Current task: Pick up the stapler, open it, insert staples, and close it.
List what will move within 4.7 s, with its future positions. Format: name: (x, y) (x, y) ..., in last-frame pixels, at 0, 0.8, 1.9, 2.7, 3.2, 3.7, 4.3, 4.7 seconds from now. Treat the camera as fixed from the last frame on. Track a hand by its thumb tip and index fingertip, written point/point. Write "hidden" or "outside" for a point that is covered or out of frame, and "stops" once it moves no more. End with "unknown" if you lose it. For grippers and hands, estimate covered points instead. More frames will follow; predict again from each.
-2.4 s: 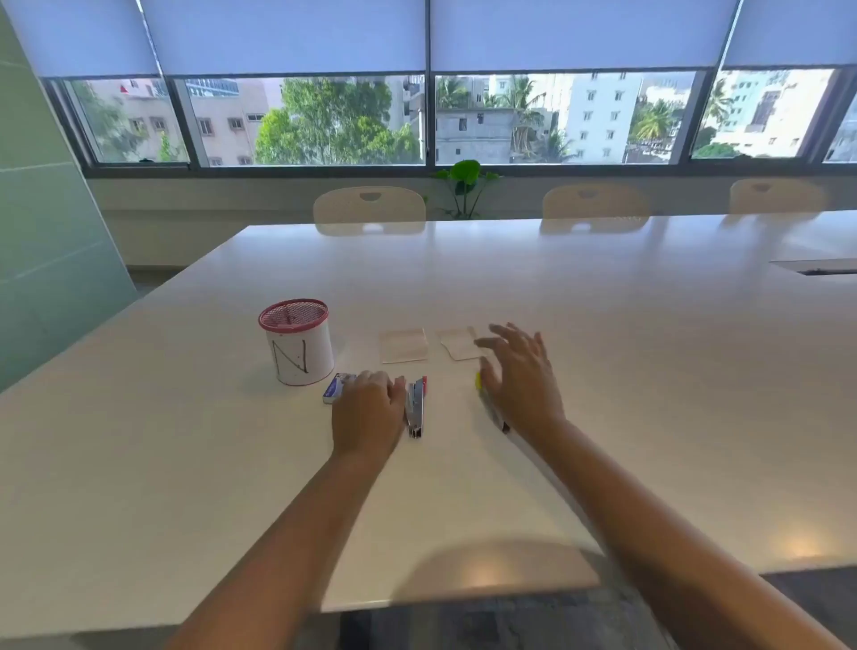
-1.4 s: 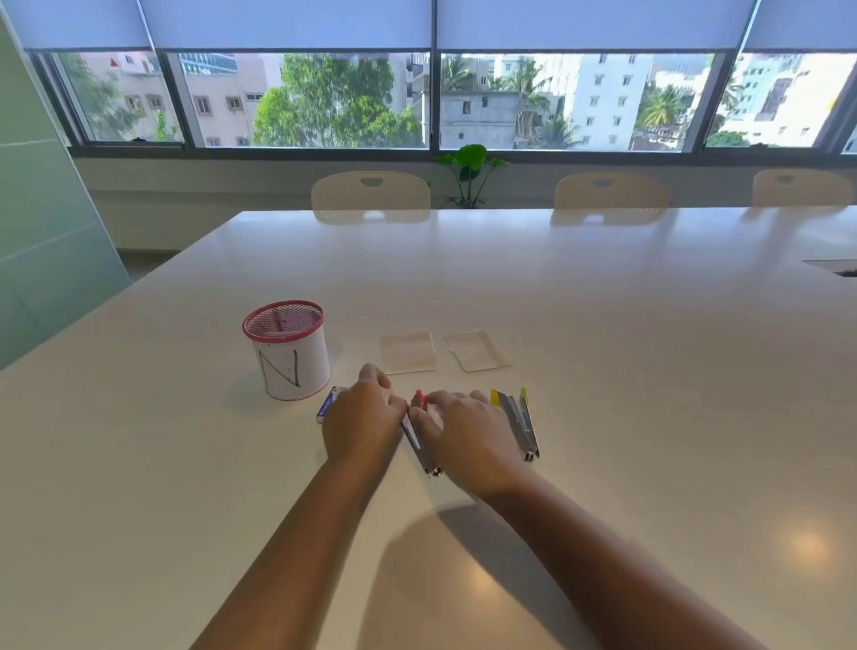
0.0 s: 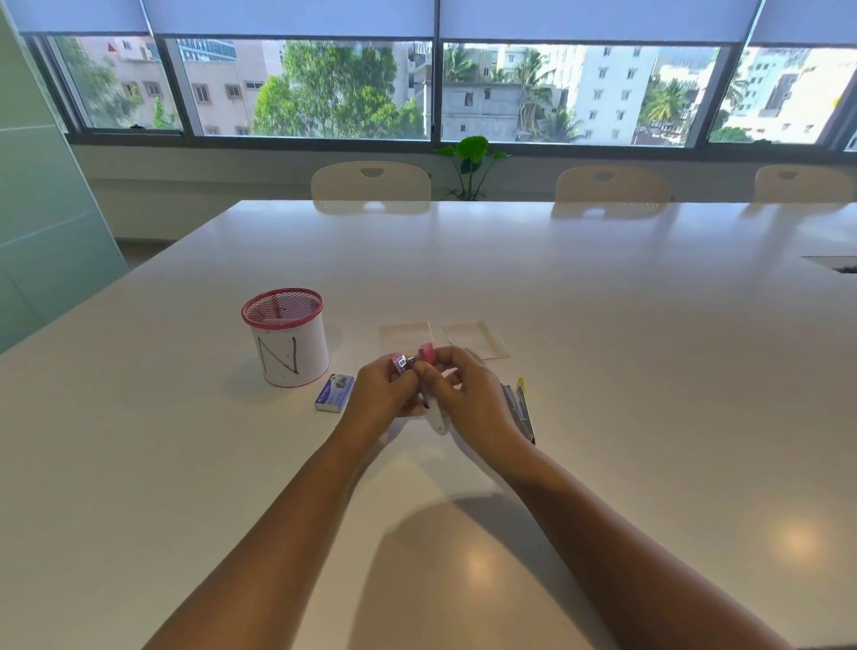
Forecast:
pink and silver stapler: (420, 383) (408, 395) (426, 432) (427, 434) (427, 433) (438, 447) stops
small blue staple box: (335, 393) (335, 393) (335, 393) (335, 393) (335, 393) (343, 382) (353, 371) (364, 382)
left hand: (423, 359)/(427, 358) (398, 358)/(407, 364) (394, 357)/(426, 358) (389, 355)/(423, 357) (390, 349)/(414, 347) (370, 368)/(339, 357) (372, 385)/(316, 366) (373, 380)/(359, 365)
right hand: (420, 360)/(419, 355) (415, 363)/(423, 364) (417, 379)/(399, 354) (413, 364)/(401, 382) (405, 418)/(405, 406) (404, 391)/(413, 388) (422, 371)/(417, 370) (429, 366)/(424, 365)

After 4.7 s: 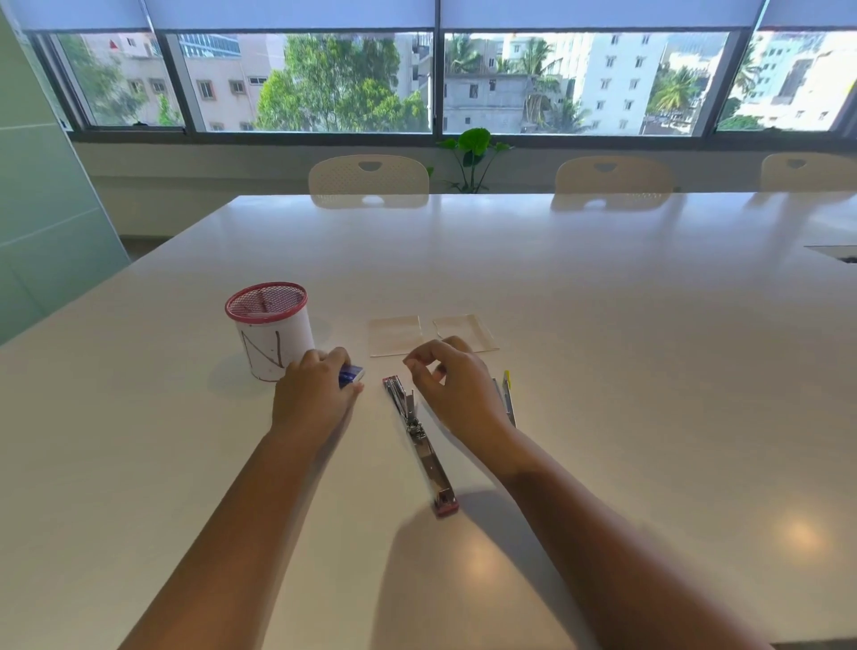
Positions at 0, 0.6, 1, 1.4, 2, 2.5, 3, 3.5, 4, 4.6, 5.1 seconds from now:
small blue staple box: (348, 375) (384, 351) (385, 358) (379, 356) (349, 351) (368, 361) (375, 376) (385, 384) (381, 380) (388, 381) (389, 386)
left hand: (358, 373)/(345, 359) (401, 356)/(386, 322) (387, 348)/(378, 341) (373, 336)/(369, 352) (339, 328)/(328, 331) (369, 339)/(372, 345) (380, 339)/(382, 351) (393, 348)/(399, 366) (384, 343)/(391, 356) (393, 348)/(400, 364) (397, 351)/(403, 368)
right hand: (411, 359)/(407, 357) (398, 371)/(390, 340) (403, 364)/(395, 354) (391, 372)/(397, 350) (402, 372)/(408, 358) (401, 374)/(408, 363) (399, 363)/(407, 359) (407, 372)/(407, 364) (419, 360)/(418, 354) (405, 368)/(404, 356) (410, 373)/(413, 370)

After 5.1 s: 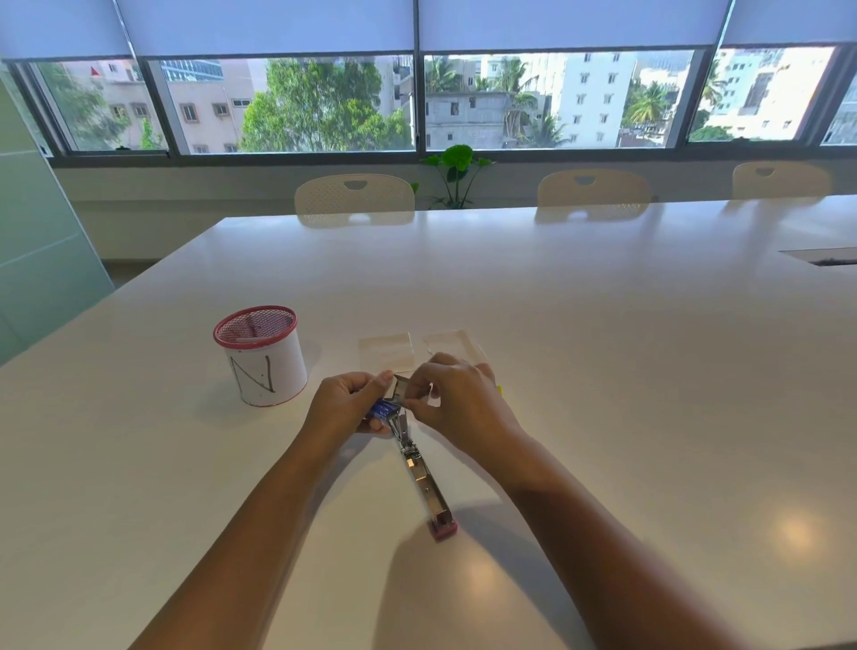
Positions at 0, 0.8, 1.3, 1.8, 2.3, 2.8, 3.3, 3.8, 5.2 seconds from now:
small blue staple box: (382, 409) (375, 403) (373, 396) (371, 389) (343, 376) (354, 378) (362, 377) (369, 368) (374, 369)
staple box inner tray: (400, 389) (394, 381) (394, 374) (395, 365) (387, 370) (393, 374) (398, 367) (414, 354) hidden
left hand: (388, 372)/(395, 389) (377, 366)/(384, 379) (371, 360)/(384, 378) (367, 352)/(383, 365) (326, 353)/(360, 356) (338, 356)/(367, 358) (351, 356)/(376, 354) (384, 356)/(382, 345) (386, 360)/(392, 350)
right hand: (402, 394)/(405, 390) (406, 379)/(411, 375) (434, 349)/(438, 342) (405, 377)/(408, 359) (411, 366)/(399, 371) (406, 365)/(407, 370) (415, 353)/(417, 359) (436, 337)/(428, 343) (399, 365)/(398, 344)

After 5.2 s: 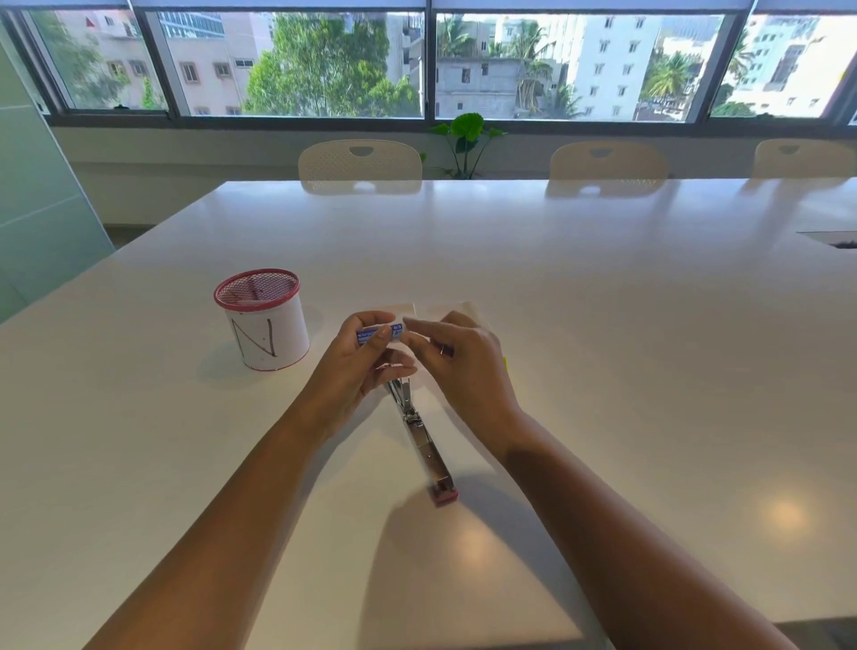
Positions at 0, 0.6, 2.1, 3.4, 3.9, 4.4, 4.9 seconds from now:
pink and silver stapler: (415, 425) (414, 424) (366, 393) (365, 407) (366, 406) (368, 409) (365, 400)
small blue staple box: (379, 332) (321, 366) (297, 383) stops
left hand: (391, 326)/(397, 316) (333, 361)/(326, 354) (390, 366)/(422, 390) (400, 373)/(405, 430) (401, 373)/(405, 427) (405, 374)/(406, 428) (398, 365)/(390, 401)
right hand: (404, 331)/(404, 310) (389, 397)/(397, 382) (415, 342)/(421, 327) (399, 359)/(406, 356) (401, 355)/(408, 357) (404, 360)/(411, 364) (400, 352)/(404, 352)

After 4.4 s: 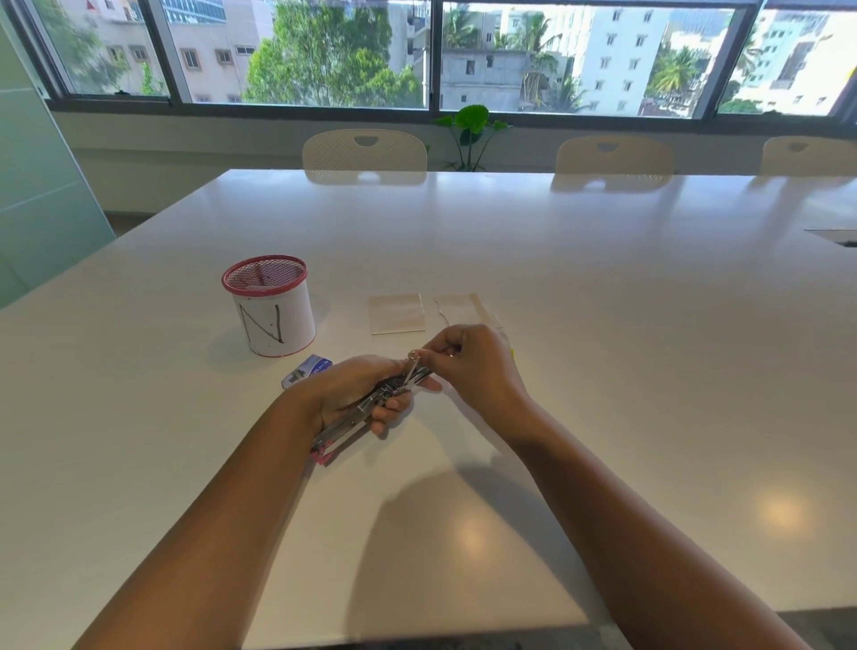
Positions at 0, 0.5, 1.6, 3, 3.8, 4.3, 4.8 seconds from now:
pink and silver stapler: (378, 397) (375, 388) (371, 397) (377, 394) (371, 397) (358, 411) (357, 410)
left hand: (414, 363)/(416, 416) (407, 353)/(399, 389) (406, 371)/(420, 415) (401, 374)/(428, 384) (398, 390)/(406, 404) (393, 397)/(399, 420) (391, 394)/(398, 418)
right hand: (414, 349)/(420, 353) (409, 341)/(413, 341) (416, 370)/(408, 360) (432, 330)/(438, 321) (415, 379)/(404, 363) (404, 396)/(395, 381) (401, 398)/(390, 383)

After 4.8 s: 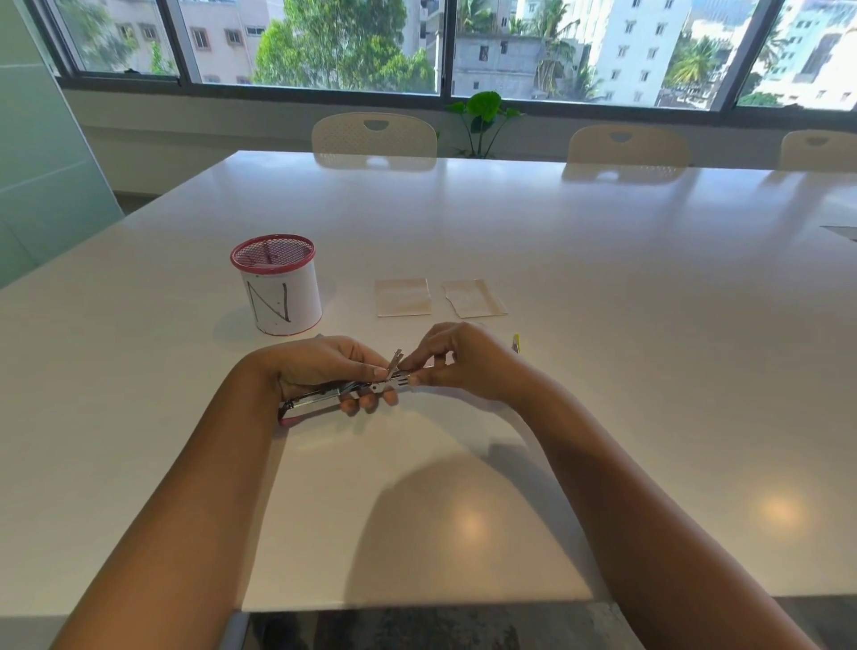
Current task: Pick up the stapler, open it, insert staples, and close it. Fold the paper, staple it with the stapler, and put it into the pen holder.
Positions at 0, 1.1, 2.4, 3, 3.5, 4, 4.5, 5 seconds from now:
pink and silver stapler: (362, 389) (367, 362) (414, 313) (426, 300) (428, 298) (413, 322) (408, 362) (406, 367)
left hand: (395, 373)/(402, 398) (388, 352)/(396, 367) (401, 296)/(433, 318) (405, 296)/(419, 302) (415, 295)/(425, 303) (421, 324)/(391, 331) (436, 352)/(384, 361) (382, 292)/(365, 319)
right hand: (405, 378)/(394, 363) (444, 315)/(435, 300) (394, 321)/(435, 281) (439, 293)/(427, 293) (445, 284)/(439, 282) (452, 297)/(455, 296) (426, 306)/(417, 289) (416, 303)/(410, 299)

